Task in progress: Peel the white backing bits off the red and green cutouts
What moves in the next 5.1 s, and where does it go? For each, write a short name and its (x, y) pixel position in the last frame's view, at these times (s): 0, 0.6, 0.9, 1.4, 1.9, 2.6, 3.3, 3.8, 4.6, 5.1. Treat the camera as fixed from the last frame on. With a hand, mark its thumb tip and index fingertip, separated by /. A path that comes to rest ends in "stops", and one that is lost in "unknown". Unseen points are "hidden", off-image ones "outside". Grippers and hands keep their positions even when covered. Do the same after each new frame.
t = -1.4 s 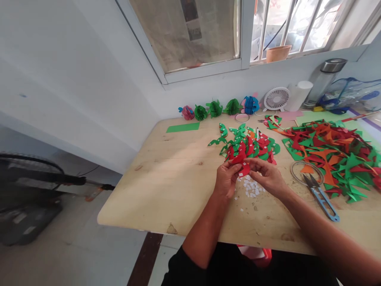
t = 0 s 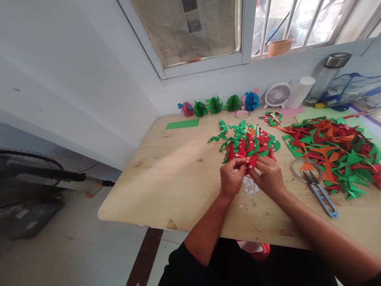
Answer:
left hand: (247, 166)/(249, 161) (247, 165)/(245, 162) (243, 162)/(240, 159) (242, 163)/(244, 160) (245, 167)/(249, 163) (241, 160)/(240, 158) (247, 164)/(244, 164) (245, 164)/(242, 162) (246, 168)/(247, 162) (246, 164)/(246, 160)
right hand: (250, 166)/(250, 171) (253, 163)/(250, 166) (256, 161)/(251, 163) (254, 158)/(251, 166) (252, 160)/(251, 166) (247, 165)/(247, 170) (248, 164)/(250, 171) (247, 165)/(249, 171) (250, 163)/(252, 169) (253, 159)/(251, 168)

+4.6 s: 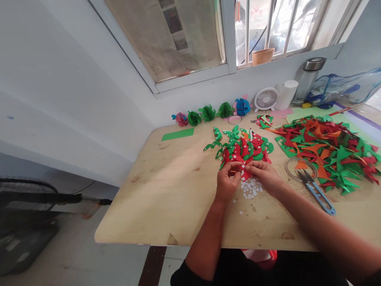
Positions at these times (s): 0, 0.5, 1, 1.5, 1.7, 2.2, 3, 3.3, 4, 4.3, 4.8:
red paper cutout with white backing bits: (245, 172) (243, 167) (243, 166) (241, 167) (240, 167) (242, 164) stops
left hand: (242, 173)/(242, 166) (241, 168)/(241, 165) (241, 168)/(241, 165) (240, 167)/(241, 166) (237, 168)/(238, 165) (240, 170)/(237, 160) (241, 169)/(238, 164) (243, 169)/(242, 167) (241, 168)/(243, 167) (235, 166)/(238, 168) (235, 165)/(238, 168)

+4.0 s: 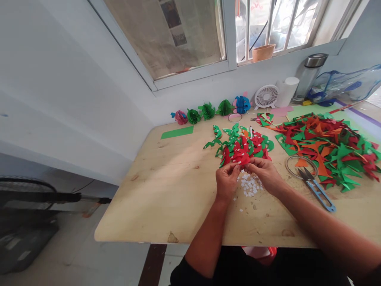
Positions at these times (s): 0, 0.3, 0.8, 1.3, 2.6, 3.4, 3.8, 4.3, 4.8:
red paper cutout with white backing bits: (243, 162) (244, 161) (244, 161) (241, 168) (241, 169) (240, 165) (241, 166) (237, 168) (234, 169)
left hand: (241, 166)/(243, 165) (236, 164)/(238, 166) (235, 163)/(239, 166) (235, 162)/(237, 168) (237, 163)/(240, 166) (236, 161)/(238, 166) (236, 162)/(237, 166) (231, 161)/(231, 168) (228, 160)/(229, 169)
right hand: (245, 165)/(244, 168) (247, 162)/(247, 166) (248, 162)/(248, 165) (242, 172)/(243, 175) (240, 168)/(246, 174) (240, 170)/(246, 176) (239, 172)/(245, 178) (239, 171)/(246, 180) (238, 173)/(244, 183)

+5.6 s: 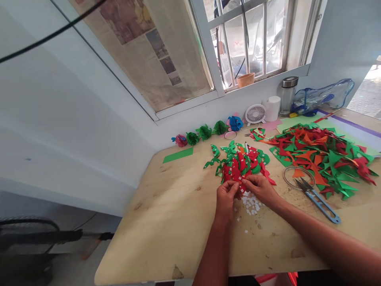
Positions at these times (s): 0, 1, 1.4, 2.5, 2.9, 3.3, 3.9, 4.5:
red paper cutout with white backing bits: (242, 186) (246, 188) (247, 190) (250, 186) (250, 187) (251, 187) (251, 188) (250, 184)
red paper cutout with white backing bits: (226, 172) (226, 172) (226, 172) (226, 172) (226, 172) (226, 172) (228, 186) (241, 175)
left hand: (239, 184)/(239, 187) (239, 183)/(238, 187) (241, 185)/(240, 189) (225, 184)/(227, 182) (221, 181)/(221, 179) (219, 180)/(220, 178) (215, 183)/(218, 182) (238, 181)/(236, 183)
right hand: (242, 181)/(251, 190) (244, 176)/(244, 188) (244, 179)/(240, 185) (247, 175)/(244, 175) (246, 176)/(245, 176) (246, 176)/(244, 177) (247, 176)/(246, 178) (249, 174)/(245, 174)

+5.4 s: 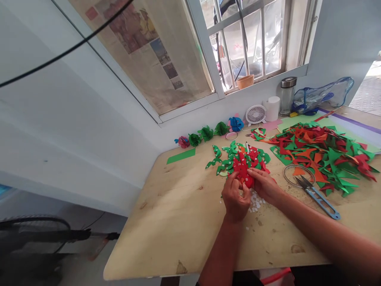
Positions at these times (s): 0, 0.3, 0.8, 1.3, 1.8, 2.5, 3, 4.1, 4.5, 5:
red paper cutout with white backing bits: (249, 181) (250, 181) (250, 182) (250, 184) (248, 189) (248, 193) (249, 193) (249, 192) (250, 189) (248, 183)
red paper cutout with white backing bits: (240, 172) (243, 169) (243, 171) (243, 175) (240, 177) (239, 182) (239, 182) (238, 182) (240, 180) (244, 179)
left hand: (242, 186)/(244, 191) (246, 187)/(249, 190) (251, 187)/(251, 188) (242, 181)/(243, 183) (236, 177)/(239, 171) (235, 185)/(237, 175) (234, 184)/(235, 177) (232, 183)/(232, 178) (233, 180)/(233, 173) (243, 180)/(243, 181)
right hand: (248, 172)/(246, 171) (247, 172)/(246, 172) (247, 172)/(246, 175) (245, 175)/(246, 176) (241, 181)/(241, 184) (241, 187)/(241, 189) (241, 186)/(239, 188) (241, 185)/(241, 188) (242, 181)/(243, 184) (243, 177)/(243, 179)

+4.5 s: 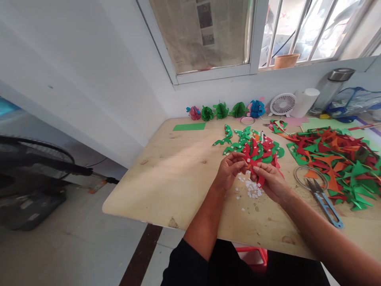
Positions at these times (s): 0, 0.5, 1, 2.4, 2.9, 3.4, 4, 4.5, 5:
red paper cutout with white backing bits: (259, 178) (258, 172) (256, 172) (255, 172) (255, 172) (253, 170) (255, 168) (255, 171) (253, 168)
left hand: (245, 164)/(245, 158) (254, 167)/(252, 169) (253, 165)/(251, 169) (253, 165)/(251, 168) (254, 166)/(251, 168) (252, 166)/(251, 166) (253, 167)/(253, 168) (253, 170)/(253, 172) (251, 174)/(254, 176)
right hand: (253, 168)/(253, 171) (255, 164)/(254, 167) (255, 163)/(253, 169) (254, 165)/(252, 174) (256, 165)/(252, 171) (256, 165)/(250, 164) (262, 166)/(259, 161) (260, 165)/(257, 166) (256, 166)/(251, 164)

